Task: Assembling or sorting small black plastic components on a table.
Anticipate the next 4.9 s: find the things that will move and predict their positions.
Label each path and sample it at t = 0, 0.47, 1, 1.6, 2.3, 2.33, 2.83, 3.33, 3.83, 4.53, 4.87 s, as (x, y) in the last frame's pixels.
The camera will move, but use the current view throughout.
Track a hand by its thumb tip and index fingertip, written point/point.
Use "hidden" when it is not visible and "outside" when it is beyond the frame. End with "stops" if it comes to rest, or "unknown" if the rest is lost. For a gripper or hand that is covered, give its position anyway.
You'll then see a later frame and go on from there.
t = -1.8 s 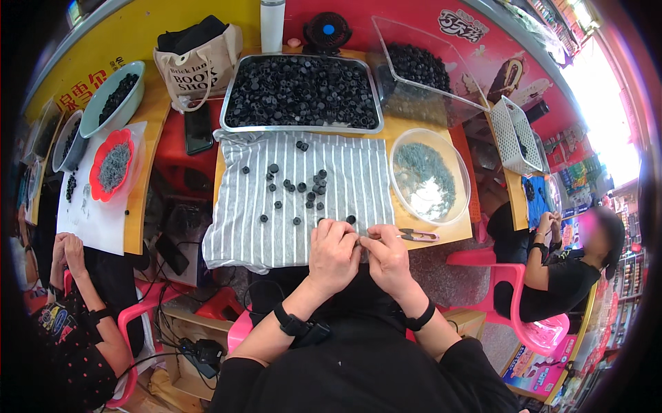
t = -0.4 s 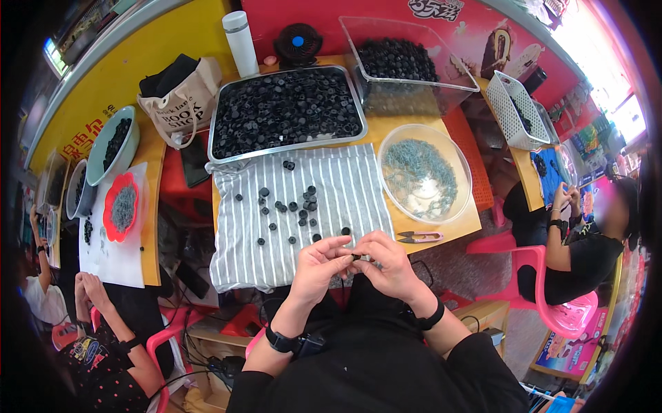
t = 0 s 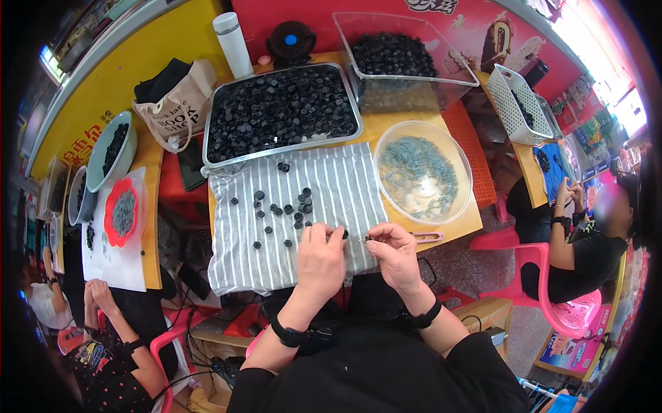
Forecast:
black round plastic cap: (344, 234) (355, 244) (343, 249) (345, 257) (346, 258) (346, 258) (347, 259) (348, 261) (347, 263) (344, 265) (342, 266)
small black plastic disc insert: (367, 239) (372, 235) (361, 255) (353, 260) (348, 257) (348, 257) (348, 259) (349, 261) (348, 263) (346, 265) (344, 266)
left hand: (338, 243)/(338, 230) (352, 258)/(361, 250) (333, 251)/(341, 237) (336, 258)/(344, 243) (337, 257)/(344, 244) (337, 257)/(344, 244) (336, 258)/(344, 248) (337, 259)/(346, 250) (336, 259)/(345, 253) (335, 263)/(344, 257) (333, 265)/(341, 260)
right hand: (368, 245)/(371, 234) (378, 239)/(378, 227) (362, 261)/(367, 251) (357, 265)/(358, 259) (356, 264)/(355, 259) (356, 265)/(355, 259) (357, 270)/(355, 264) (353, 269)/(356, 263) (348, 271)/(357, 266) (345, 273)/(353, 270) (344, 273)/(353, 271)

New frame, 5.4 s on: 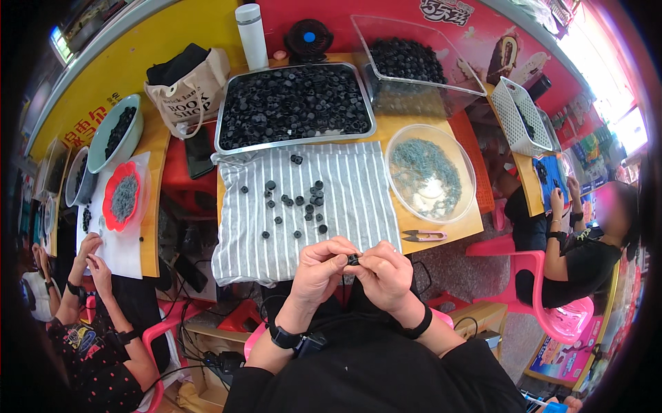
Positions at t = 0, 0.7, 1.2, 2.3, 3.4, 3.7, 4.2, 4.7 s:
black round plastic cap: (353, 259) (354, 255) (373, 223) hidden hidden hidden hidden hidden
small black plastic disc insert: (354, 259) (354, 255) (373, 223) hidden hidden hidden hidden hidden
left hand: (345, 258)/(351, 255) (345, 254)/(350, 253) (336, 239)/(344, 226) (325, 255)/(332, 250) (316, 243)/(321, 238) (319, 246)/(322, 240) (326, 251)/(328, 247) (336, 250)/(337, 247)
right hand: (345, 268)/(361, 261) (356, 259)/(369, 261) (371, 231)/(375, 223) (346, 210)/(338, 205) (411, 195)/(410, 190) (418, 199)/(421, 197) (421, 198)/(424, 197) (433, 196)/(430, 196)

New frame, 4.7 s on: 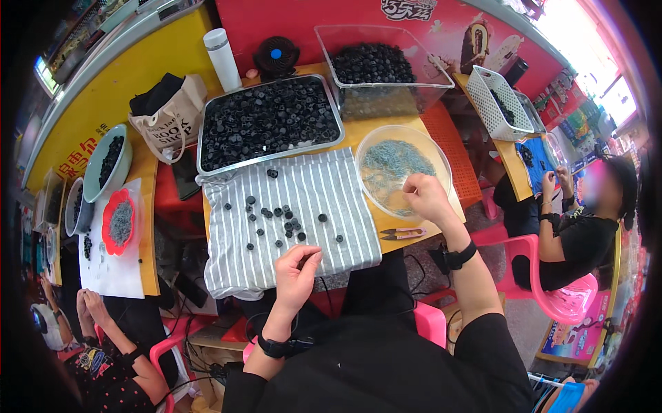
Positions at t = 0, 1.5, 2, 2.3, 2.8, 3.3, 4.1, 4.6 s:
small black plastic disc insert: (339, 239) (339, 239) (340, 240) (339, 241) (337, 243) (334, 247) (357, 237) (362, 237)
left hand: (319, 255)/(320, 252) (334, 256)/(330, 248) (334, 255)/(329, 249) (331, 257)/(326, 250) (324, 244)/(327, 236) (323, 245)/(329, 241) (323, 232)/(322, 214) (335, 255)/(343, 238)
right hand: (411, 194)/(409, 194) (350, 235)/(349, 230) (348, 239)/(343, 235) (347, 244)/(341, 238) (343, 246)/(342, 238) (339, 252)/(339, 244) (357, 242)/(359, 235) (361, 243)/(364, 237)

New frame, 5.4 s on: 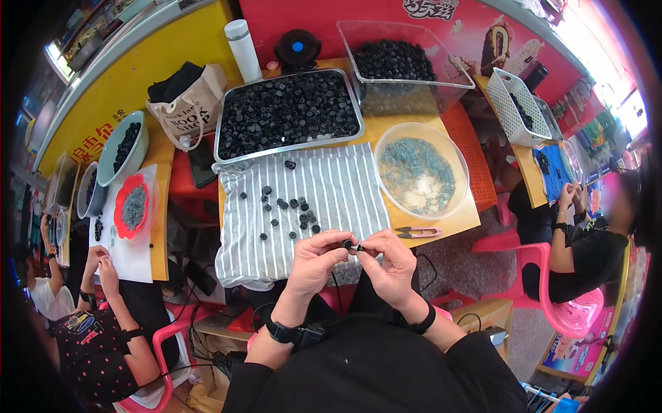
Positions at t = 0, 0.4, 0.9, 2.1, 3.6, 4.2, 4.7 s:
black round plastic cap: (348, 244) (349, 248) (348, 250) (347, 258) (350, 250) hidden hidden
small black plastic disc insert: (359, 248) (355, 249) (351, 252) (348, 258) (350, 250) hidden hidden
black round plastic cap: (316, 228) (316, 228) (316, 228) (316, 228) (316, 228) (316, 228) (340, 233)
left hand: (346, 254)/(350, 235) (347, 257)/(351, 237) (342, 256)/(342, 243) (343, 264)/(345, 253) (340, 244)/(346, 226) (330, 264)/(337, 261) (320, 253)/(325, 251)
right hand: (360, 254)/(363, 244) (358, 256)/(359, 246) (354, 259)/(359, 253) (349, 267)/(354, 264) (355, 253)/(348, 240) (329, 222)/(327, 210) (343, 238)/(347, 235)

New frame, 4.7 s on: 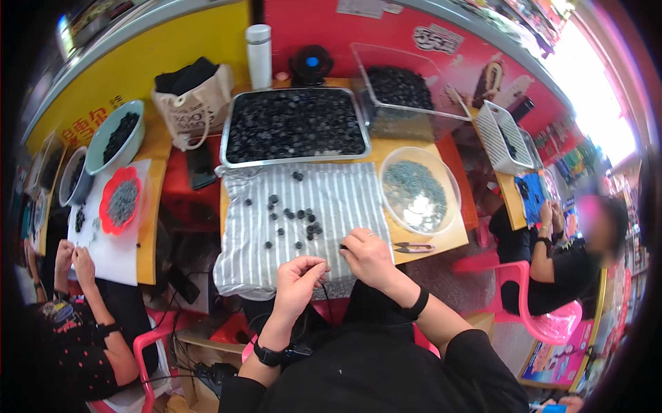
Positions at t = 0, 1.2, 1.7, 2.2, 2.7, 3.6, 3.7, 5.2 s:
small black plastic disc insert: hidden (320, 230) (318, 235) (345, 252) (345, 254) (350, 259) (351, 260) (361, 255)
left hand: (323, 264)/(328, 263) (313, 243)/(316, 229) (312, 241)/(317, 231) (345, 258)/(347, 246) (342, 259)/(345, 250) (348, 267)/(353, 254) (348, 267)/(354, 254) (331, 254)/(339, 243)
right hand: (345, 251)/(349, 248) (412, 218)/(411, 219) (415, 207)/(415, 206) (357, 255)/(357, 244) (351, 256)/(353, 242) (358, 258)/(353, 254) (359, 259)/(355, 253) (363, 262)/(368, 254)

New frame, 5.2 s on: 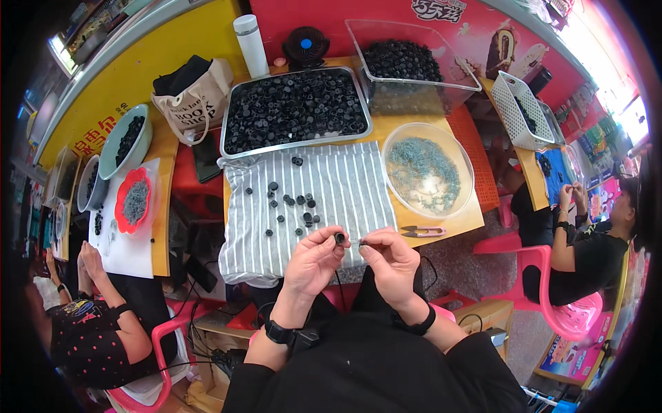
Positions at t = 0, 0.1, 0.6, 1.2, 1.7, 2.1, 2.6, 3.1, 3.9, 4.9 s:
black round plastic cap: (339, 237) (341, 240) (344, 246) (341, 246) (343, 248) (344, 251) (343, 252) (343, 256) (343, 255) (344, 262)
small black plastic disc insert: (361, 242) (355, 244) (347, 248) (344, 247) (344, 249) (346, 252) (344, 253) (343, 257) (343, 255) (343, 262)
left hand: (331, 240)/(340, 228) (331, 242)/(339, 231) (334, 251)/(340, 236) (331, 249)/(337, 238) (333, 251)/(338, 240) (335, 255)/(341, 244) (335, 256)/(339, 248) (336, 262)/(340, 251) (334, 257)/(340, 251) (333, 264)/(336, 229)
right hand: (363, 249)/(367, 240) (356, 250)/(359, 243) (349, 253)/(353, 247) (348, 255)/(351, 250) (351, 257)/(350, 251) (350, 262)/(352, 256) (346, 263)/(351, 260) (345, 266)/(349, 263) (341, 261)/(357, 260) (340, 271)/(336, 249)

